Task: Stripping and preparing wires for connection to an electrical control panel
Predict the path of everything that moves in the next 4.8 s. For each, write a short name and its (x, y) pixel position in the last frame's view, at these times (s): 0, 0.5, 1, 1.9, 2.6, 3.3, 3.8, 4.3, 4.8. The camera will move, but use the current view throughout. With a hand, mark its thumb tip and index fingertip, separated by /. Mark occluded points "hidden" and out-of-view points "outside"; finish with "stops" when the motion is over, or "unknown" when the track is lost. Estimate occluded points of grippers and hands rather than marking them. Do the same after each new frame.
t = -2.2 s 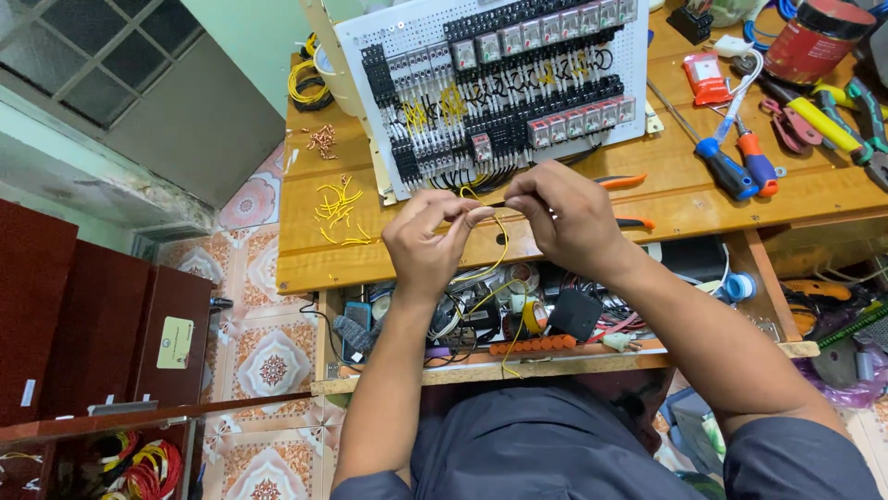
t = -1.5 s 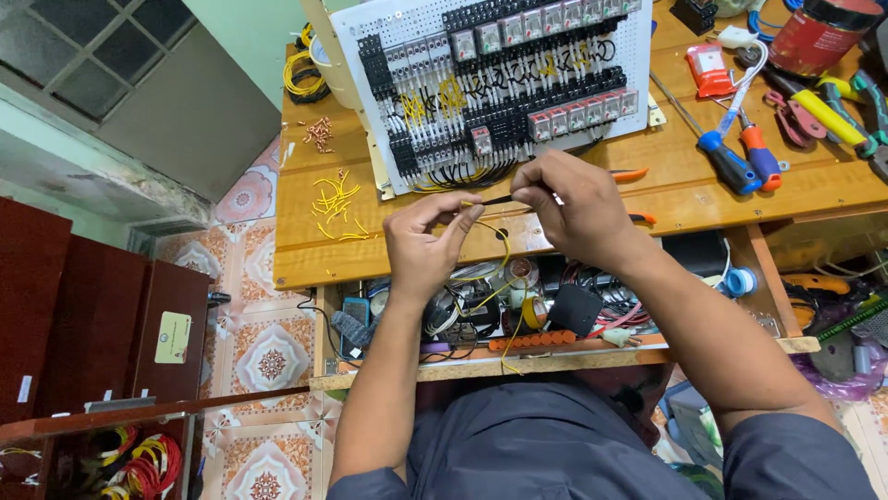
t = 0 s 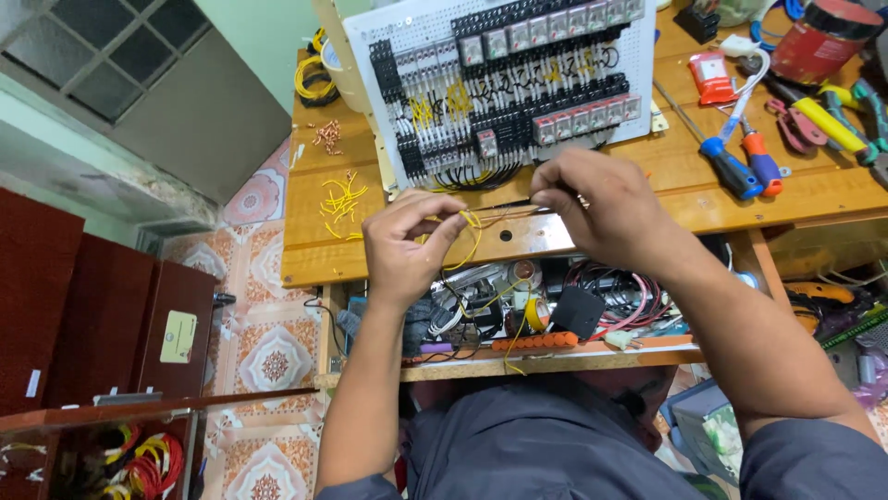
long yellow wire: (475, 250) (537, 261) (529, 271) (494, 268) (474, 262) (476, 258) (475, 276) (492, 299) (500, 297)
black electrical tape piece: (508, 206) (561, 165) (548, 225) (552, 206) (531, 217) (524, 209) (517, 222) (525, 238) (535, 204)
left hand: (465, 212)/(462, 199) (424, 207)/(415, 193) (511, 210)/(536, 194) (518, 214)/(522, 194) (491, 220)/(480, 209) (487, 213)/(482, 199) (457, 227)/(440, 217) (463, 254)/(442, 241) (480, 231)/(482, 211)
right hand: (532, 188)/(537, 192) (559, 168)/(560, 175) (572, 205)/(575, 220) (580, 192)/(583, 196) (574, 209)/(580, 217) (564, 201)/(569, 208) (567, 211)/(573, 219) (589, 212)/(592, 217) (588, 186)/(591, 180)

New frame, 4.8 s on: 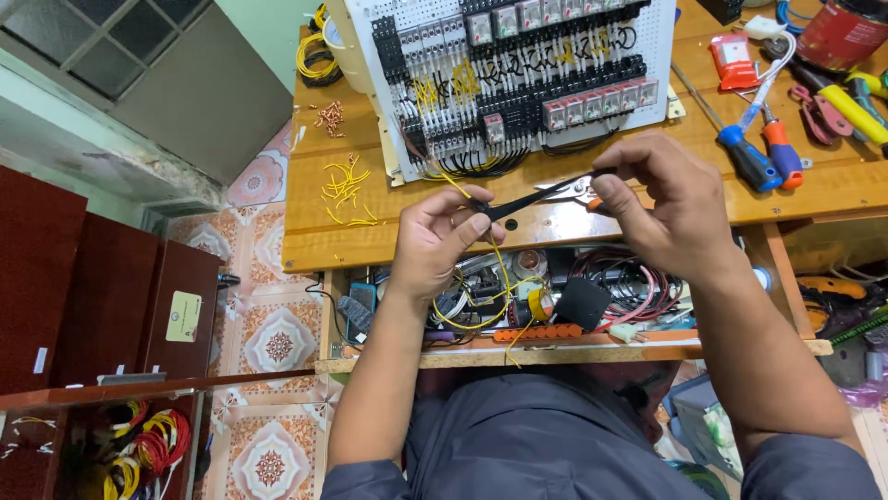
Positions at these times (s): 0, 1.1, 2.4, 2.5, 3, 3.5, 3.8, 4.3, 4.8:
long yellow wire: (505, 289) (536, 265) (538, 285) (540, 286) (550, 283) (553, 279) (553, 280) (546, 278) (522, 276)
black electrical tape piece: (544, 193) (530, 188) (518, 208) (519, 209) (531, 196) (539, 192) (543, 191) (542, 187) (531, 190)
left hand: (486, 221)/(488, 200) (522, 196)/(516, 182) (502, 176)/(501, 185) (502, 178)/(497, 188) (523, 189)/(522, 180) (529, 193)/(520, 188) (536, 196)/(521, 191) (539, 199)/(527, 178) (521, 196)/(512, 185)
right hand: (601, 175)/(604, 169) (535, 193)/(531, 174) (526, 209)/(525, 210) (529, 210)/(527, 211) (550, 185)/(548, 188) (553, 174)/(553, 181) (553, 169)/(554, 176) (557, 165)/(556, 172) (552, 173)/(548, 185)

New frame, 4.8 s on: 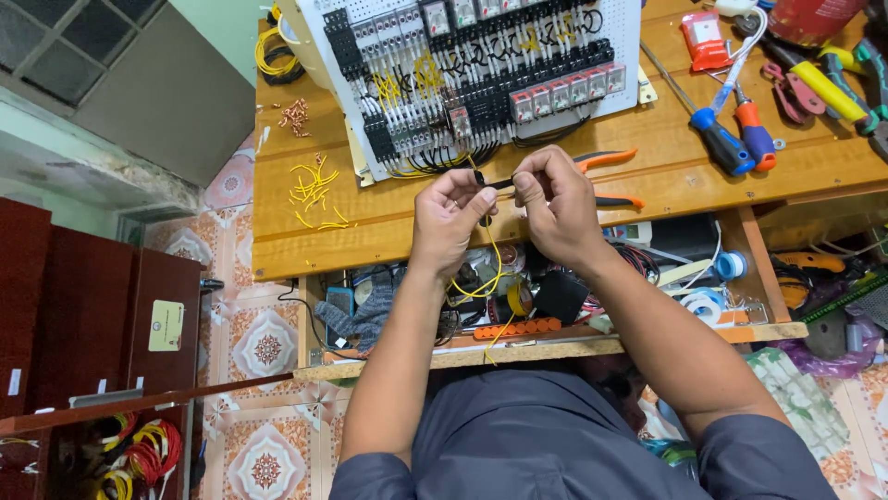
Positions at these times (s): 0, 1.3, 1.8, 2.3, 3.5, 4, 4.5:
long yellow wire: (498, 272) (454, 243) (455, 259) (454, 265) (452, 275) (455, 260) (454, 267)
black electrical tape piece: (502, 183) (569, 121) (483, 202) (484, 219) (315, 227) hidden hidden
black electrical tape strip: hidden hidden (447, 179) (457, 191) (473, 186) hidden hidden
left hand: (493, 190)/(483, 178) (436, 185)/(427, 179) (478, 184)/(467, 174) (480, 193)/(472, 181) (477, 198)/(466, 180) (458, 193)/(460, 179) (466, 188)/(473, 196)
right hand: (521, 167)/(518, 178) (583, 112)/(575, 120) (493, 199)/(490, 190) (486, 197)/(486, 184) (325, 233)/(322, 221) (306, 203)/(307, 193) (355, 164)/(352, 152)

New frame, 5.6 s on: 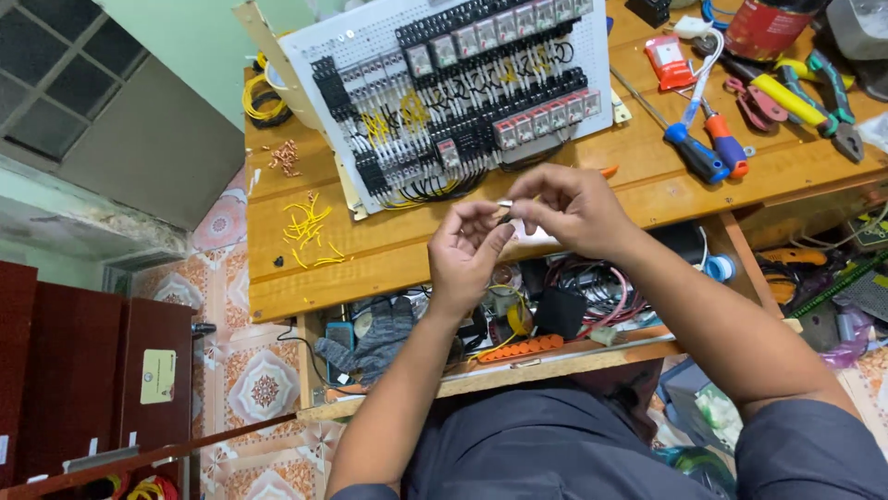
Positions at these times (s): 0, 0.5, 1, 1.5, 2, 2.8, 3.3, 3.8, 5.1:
long yellow wire: (499, 287) (500, 268) (513, 277) (524, 293) (526, 302) (511, 302) (520, 300) (495, 297) (527, 294)
black electrical tape strip: (504, 218) (527, 225) (524, 221) (525, 221) (523, 225) (531, 240) (524, 221) (524, 239) (518, 230)
left hand: (512, 226)/(495, 206) (527, 232)/(511, 215) (516, 223)/(517, 220) (522, 224)/(526, 212) (524, 233)/(521, 228) (523, 234)/(526, 239) (511, 215)/(514, 209) (524, 229)/(515, 226) (512, 233)/(519, 219)
right hand: (514, 214)/(511, 192) (544, 214)/(541, 195) (537, 225)/(536, 197) (532, 222)/(531, 194) (531, 227)/(534, 194) (541, 234)/(552, 198) (539, 220)/(539, 216) (528, 240)/(520, 219) (524, 233)/(531, 206)

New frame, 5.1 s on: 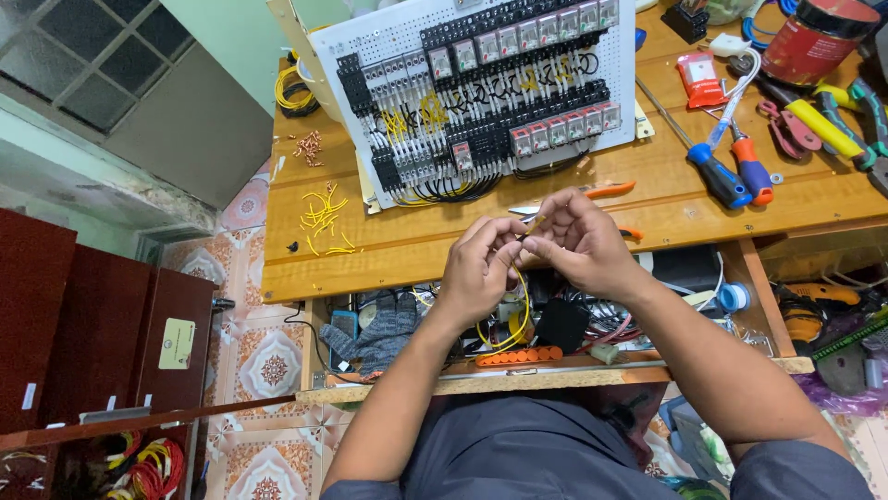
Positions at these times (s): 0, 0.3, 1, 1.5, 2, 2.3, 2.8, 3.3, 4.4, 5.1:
long yellow wire: (524, 303) (519, 307) (493, 309) (497, 305) (492, 296) (488, 297) (481, 303) (492, 286) (385, 275) (432, 285)
black electrical tape strip: (522, 239) (522, 239) (517, 240) (513, 240) (511, 240) (513, 248) (513, 242) (512, 239) (429, 184) (458, 197)
left hand: (515, 241)/(523, 228) (519, 248)/(527, 240) (510, 243)/(506, 230) (516, 252)/(512, 227) (500, 234)/(497, 227) (504, 253)/(496, 247) (501, 249)/(492, 223) (497, 247)/(478, 223) (373, 195)/(364, 186) (415, 218)/(403, 214)
right hand: (528, 242)/(537, 216) (529, 241)/(531, 224) (528, 243)/(528, 211) (527, 235)/(528, 231) (529, 242)/(527, 242) (533, 242)/(532, 243) (537, 238)/(537, 237) (540, 234)/(540, 236) (487, 168)/(494, 172) (505, 187)/(507, 186)

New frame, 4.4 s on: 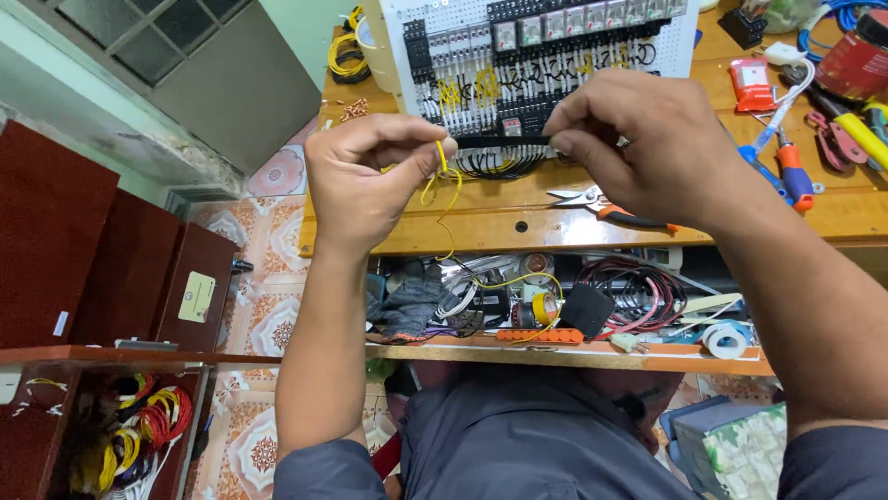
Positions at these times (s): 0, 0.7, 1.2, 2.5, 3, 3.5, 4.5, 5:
long yellow wire: (447, 222) (476, 248) (470, 279) (477, 274) (485, 263) (481, 248) (484, 255) (482, 261)
black electrical tape strip: (499, 140) (513, 165) (524, 191) (499, 217) (498, 199) stops
left hand: (446, 144)/(439, 135) (469, 181)/(458, 176) (455, 205)/(457, 213) (489, 199)/(493, 203) (500, 200)/(491, 200) (486, 183)/(487, 201) (496, 192)/(491, 198) (500, 197)/(491, 199)
right hand: (555, 132)/(562, 136) (560, 159)/(563, 158) (584, 165)/(582, 165) outside unknown

